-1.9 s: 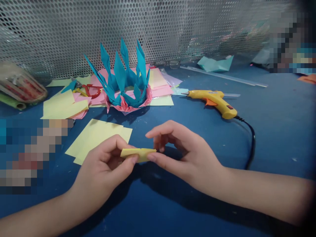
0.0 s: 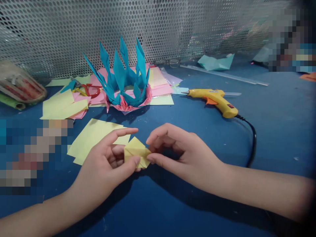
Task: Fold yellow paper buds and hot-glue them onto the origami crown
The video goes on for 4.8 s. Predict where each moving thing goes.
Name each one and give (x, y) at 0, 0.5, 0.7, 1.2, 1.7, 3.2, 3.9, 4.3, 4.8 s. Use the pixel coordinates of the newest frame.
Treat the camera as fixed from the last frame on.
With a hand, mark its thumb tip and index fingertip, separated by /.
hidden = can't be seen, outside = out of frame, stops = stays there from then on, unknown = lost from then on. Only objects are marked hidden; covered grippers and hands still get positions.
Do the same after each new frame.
folded yellow paper bud: (137, 153) (142, 161) (145, 167) (146, 170) (141, 164) (141, 164) (140, 151) (143, 151) (143, 157)
left hand: (142, 153)/(137, 130) (141, 149)/(148, 137) (144, 155)/(152, 142) (150, 169)/(155, 148) (143, 159)/(145, 131) (148, 163)/(144, 142) (138, 151)/(135, 141) (142, 151)/(142, 155) (146, 157)/(146, 147)
right hand: (150, 157)/(149, 147) (147, 157)/(146, 151) (148, 155)/(151, 158) (146, 155)/(151, 158) (142, 169)/(147, 161) (142, 156)/(148, 160) (148, 157)/(145, 138) (145, 154)/(145, 152) (149, 156)/(143, 156)

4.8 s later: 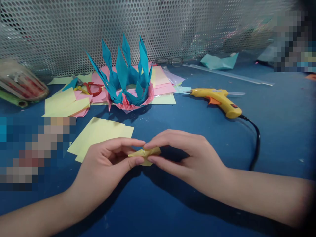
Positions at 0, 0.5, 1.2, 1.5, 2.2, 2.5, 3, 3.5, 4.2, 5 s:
folded yellow paper bud: (145, 155) (148, 155) (146, 160) (145, 162) (149, 153) (152, 152) (155, 166) (153, 165) (150, 165) (146, 174)
left hand: (148, 156)/(148, 146) (147, 153)/(151, 143) (146, 152)/(145, 143) (144, 157)/(145, 142) (145, 160)/(151, 152) (149, 169)/(153, 156) (151, 185)/(149, 166) (149, 197)/(147, 170) (150, 171)/(149, 167) (149, 178)/(149, 162)
right hand: (151, 155)/(145, 155) (154, 154)/(152, 157) (154, 158)/(146, 163) (147, 161)/(147, 153) (151, 153)/(155, 149) (148, 150)/(163, 140) (154, 162)/(173, 151) (154, 164)/(159, 163) (153, 163)/(158, 167) (152, 176)/(150, 181)

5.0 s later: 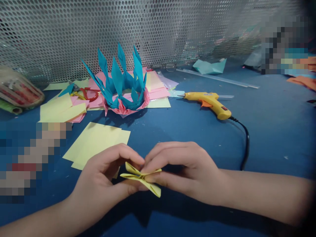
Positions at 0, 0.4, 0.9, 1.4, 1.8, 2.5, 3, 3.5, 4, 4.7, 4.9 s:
folded yellow paper bud: (142, 178) (138, 164) (137, 162) (136, 161) (140, 160) (139, 165) (139, 167) (139, 171) (141, 171) (140, 162) (140, 162)
left hand: (146, 182)/(144, 166) (142, 170)/(142, 171) (143, 167)/(136, 178) (147, 163)/(144, 169) (146, 160)/(154, 156) (141, 155)/(155, 167) (145, 155)/(151, 169) (147, 163)/(149, 163) (143, 159)/(141, 150) (141, 163)/(138, 135) (142, 165)/(141, 137)
right hand: (147, 180)/(145, 184) (146, 174)/(141, 170) (148, 164)/(153, 156) (149, 159)/(142, 153) (154, 155)/(143, 157) (151, 159)/(142, 163) (150, 167)/(144, 174) (142, 163)/(142, 161) (148, 166)/(134, 147) (147, 167)/(134, 160) (145, 167)/(136, 160)

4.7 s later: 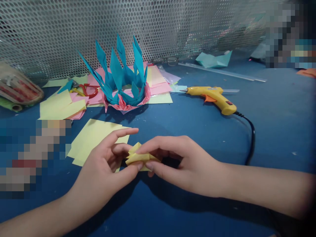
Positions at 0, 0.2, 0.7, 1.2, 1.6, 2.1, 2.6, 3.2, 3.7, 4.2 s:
folded yellow paper bud: (141, 158) (141, 159) (144, 156) (144, 162) (145, 162) (144, 160) (142, 156) (140, 171) (139, 172) (141, 165)
left hand: (142, 160)/(139, 131) (143, 161)/(142, 133) (140, 150)/(136, 141) (137, 159)/(147, 162) (141, 157)/(147, 161) (143, 161)/(137, 156) (147, 160)/(145, 160) (138, 171)/(142, 181) (139, 175)/(144, 186) (147, 177)/(139, 181)
right hand: (148, 164)/(134, 156) (147, 163)/(137, 156) (150, 160)/(136, 135) (147, 158)/(136, 143) (146, 155)/(139, 149) (146, 166)/(138, 153) (150, 158)/(153, 154) (147, 175)/(145, 174) (151, 176)/(145, 178) (151, 170)/(140, 159)

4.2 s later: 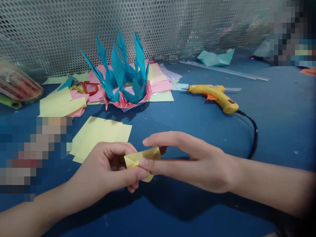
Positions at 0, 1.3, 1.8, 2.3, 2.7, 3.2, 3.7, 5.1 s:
folded yellow paper bud: (142, 163) (141, 143) (145, 151) (143, 153) (143, 164) (142, 173) (142, 166) (144, 164)
left hand: (149, 175)/(141, 178) (152, 166)/(146, 141) (148, 155)/(148, 160) (149, 159)/(152, 163) (146, 156)/(151, 167) (145, 157)/(149, 172) (150, 166)/(152, 169) (137, 158)/(156, 157)
right hand: (152, 167)/(142, 156) (148, 168)/(141, 156) (150, 154)/(152, 136) (146, 155)/(153, 150) (159, 163)/(148, 167) (154, 171)/(145, 171) (141, 169)/(155, 162) (141, 175)/(156, 161)

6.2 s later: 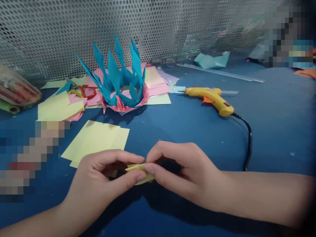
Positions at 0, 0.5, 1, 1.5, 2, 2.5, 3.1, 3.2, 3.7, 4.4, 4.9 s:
folded yellow paper bud: (141, 172) (139, 173) (139, 171) (136, 166) (134, 167) (141, 169) (145, 162) (143, 157) (141, 158) (140, 162) (147, 166)
left hand: (151, 159)/(144, 151) (143, 173)/(146, 154) (141, 176)/(145, 153) (138, 162)/(137, 141) (139, 171)/(144, 155) (140, 170)/(140, 179) (143, 170)/(143, 175) (144, 168)/(142, 170) (145, 170)/(142, 170) (146, 170)/(143, 174) (144, 167)/(144, 172)
right hand: (145, 168)/(151, 177) (144, 173)/(145, 176) (144, 169)/(145, 173) (151, 165)/(137, 164) (144, 171)/(142, 169) (144, 169)/(146, 174) (147, 162)/(147, 160) (150, 159)/(148, 163) (141, 171)/(146, 172) (144, 172)/(153, 181) (151, 168)/(158, 176)

